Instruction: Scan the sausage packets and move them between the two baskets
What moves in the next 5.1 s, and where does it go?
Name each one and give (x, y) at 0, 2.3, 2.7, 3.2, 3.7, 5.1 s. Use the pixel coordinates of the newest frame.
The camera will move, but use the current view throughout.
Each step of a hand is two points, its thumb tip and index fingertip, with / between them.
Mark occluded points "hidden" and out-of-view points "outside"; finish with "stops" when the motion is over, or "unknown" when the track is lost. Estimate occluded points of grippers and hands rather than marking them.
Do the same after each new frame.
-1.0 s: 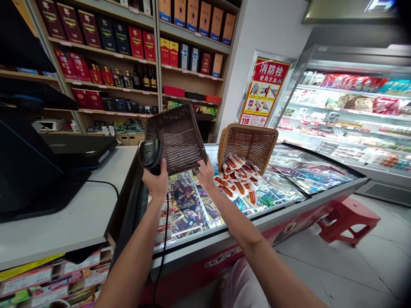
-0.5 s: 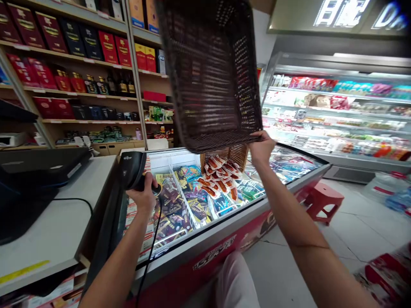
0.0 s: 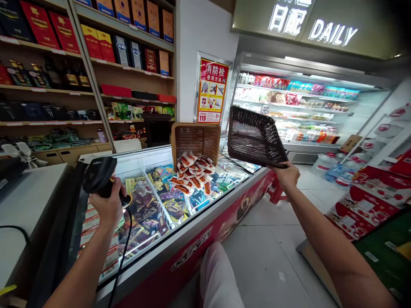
black barcode scanner: (103, 178) (138, 182) (113, 185) (80, 193) (73, 195) (81, 187)
tan wicker basket: (196, 147) (156, 149) (132, 149) (102, 153) stops
pile of sausage packets: (194, 174) (164, 179) (143, 183) (120, 191) (116, 187) (116, 187)
left hand: (124, 177)/(116, 182) (145, 179)/(143, 181) (122, 183)/(120, 186) (90, 188)/(88, 191) (83, 187)/(83, 190) (97, 179)/(94, 187)

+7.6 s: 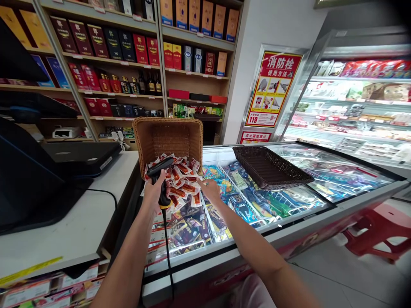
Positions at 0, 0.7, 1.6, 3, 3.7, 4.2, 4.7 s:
black barcode scanner: (160, 172) (170, 175) (184, 178) (173, 174) (169, 174) (171, 175) (178, 176)
sausage packet: (193, 181) (205, 168) (207, 166) hidden (254, 169) stops
sausage packet: hidden hidden hidden hidden (193, 182) (203, 170) (204, 166)
left hand: (170, 170)/(164, 178) (179, 174)/(172, 183) (194, 182)/(185, 192) (183, 175)/(176, 184) (179, 174)/(173, 185) (183, 178)/(176, 187) (188, 181)/(179, 192)
right hand: (197, 179)/(201, 184) (206, 169)/(210, 170) (208, 169)/(212, 169) (246, 172)/(252, 169) (195, 186)/(199, 189) (209, 169)/(213, 176) (210, 167)/(211, 173)

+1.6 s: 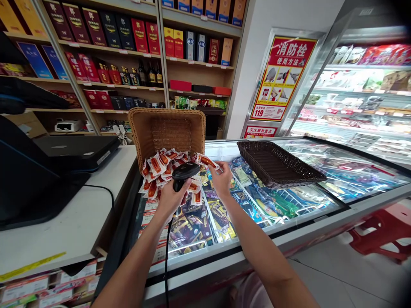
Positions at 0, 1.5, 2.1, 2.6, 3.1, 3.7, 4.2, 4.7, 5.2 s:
black barcode scanner: (184, 175) (172, 171) (166, 171) (169, 171) (177, 172) stops
sausage packet: (209, 163) hidden (262, 167) stops
sausage packet: hidden hidden (193, 179) (204, 167) (206, 162) (208, 162) (245, 158) (264, 168) (264, 168)
sausage packet: hidden hidden hidden (197, 193) (197, 193) (197, 193) (197, 193) (197, 193) (202, 185)
left hand: (194, 180)/(184, 190) (182, 172)/(175, 181) (178, 171)/(171, 182) (182, 175)/(174, 185) (188, 178)/(178, 189) (188, 180)/(178, 193) (187, 177)/(178, 189) (185, 177)/(177, 187) (187, 176)/(180, 188)
right hand: (210, 165)/(214, 165) (250, 168)/(257, 165) (195, 183)/(200, 186) (211, 165)/(215, 172) (212, 163)/(213, 170) (214, 162)/(215, 168) (249, 158)/(245, 164) unknown

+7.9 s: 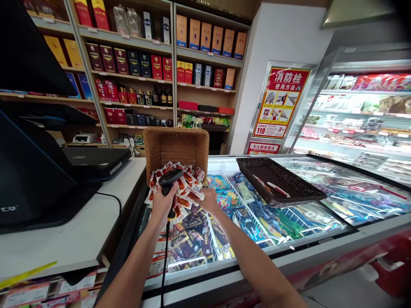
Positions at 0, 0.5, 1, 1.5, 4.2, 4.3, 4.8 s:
black barcode scanner: hidden (175, 182) (185, 183) (189, 186) (173, 180) (174, 180) (187, 185)
sausage packet: (196, 194) (211, 179) (214, 173) (214, 174) (275, 190) stops
sausage packet: hidden hidden hidden hidden (192, 202) (192, 202) (215, 177)
right hand: (194, 199)/(198, 194) (213, 183)/(217, 177) (217, 178)/(217, 171) (216, 178)/(217, 171) (193, 210)/(195, 199) (194, 210)/(195, 200) (214, 181)/(216, 173)

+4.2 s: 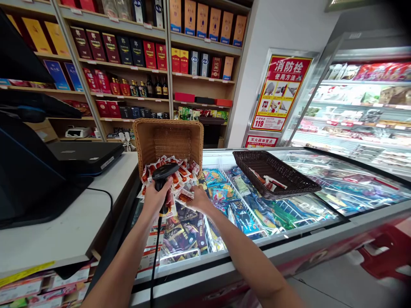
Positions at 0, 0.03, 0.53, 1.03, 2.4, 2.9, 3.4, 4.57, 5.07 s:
black barcode scanner: (164, 175) (165, 174) (179, 179) (179, 180) (179, 177) (152, 171) (136, 172) (181, 182) (179, 180)
sausage packet: (186, 196) (187, 196) (209, 170) (209, 169) (225, 162) (271, 183) hidden hidden hidden
sausage packet: hidden hidden hidden hidden hidden hidden (167, 197) (204, 172) (218, 168)
left hand: (175, 179)/(167, 188) (175, 179)/(167, 188) (186, 187)/(176, 197) (186, 187)/(176, 200) (186, 186)/(176, 198) (163, 173)/(155, 182) (148, 171)/(144, 180) (187, 187)/(179, 196) (185, 185)/(178, 196)
right hand: (188, 204)/(189, 193) (189, 204)/(189, 194) (208, 175)/(210, 167) (208, 174)/(211, 167) (225, 165)/(230, 163) (232, 167)/(238, 162) (161, 195)/(169, 200) (217, 172)/(216, 179) (229, 170)/(227, 175)

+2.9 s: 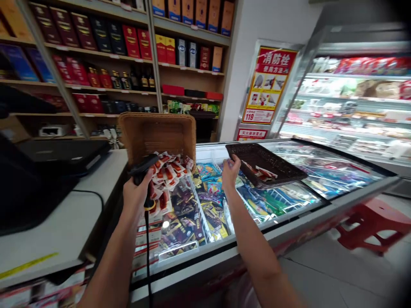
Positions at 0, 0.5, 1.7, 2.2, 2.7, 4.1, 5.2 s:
black barcode scanner: (143, 169) (125, 170) (174, 178) (172, 176) hidden (158, 171) (175, 176)
sausage packet: hidden (161, 194) (198, 167) (211, 162) (263, 172) hidden hidden
sausage packet: hidden hidden hidden hidden hidden (188, 169) (198, 164)
left hand: (155, 170)/(148, 180) (138, 169)/(134, 178) (181, 183)/(173, 192) (179, 181)/(172, 193) unknown
right hand: (225, 161)/(230, 155) (154, 193)/(163, 197) (210, 166)/(209, 173) (222, 163)/(220, 168) (228, 166)/(232, 165) (197, 168)/(199, 174) (206, 162)/(209, 169)

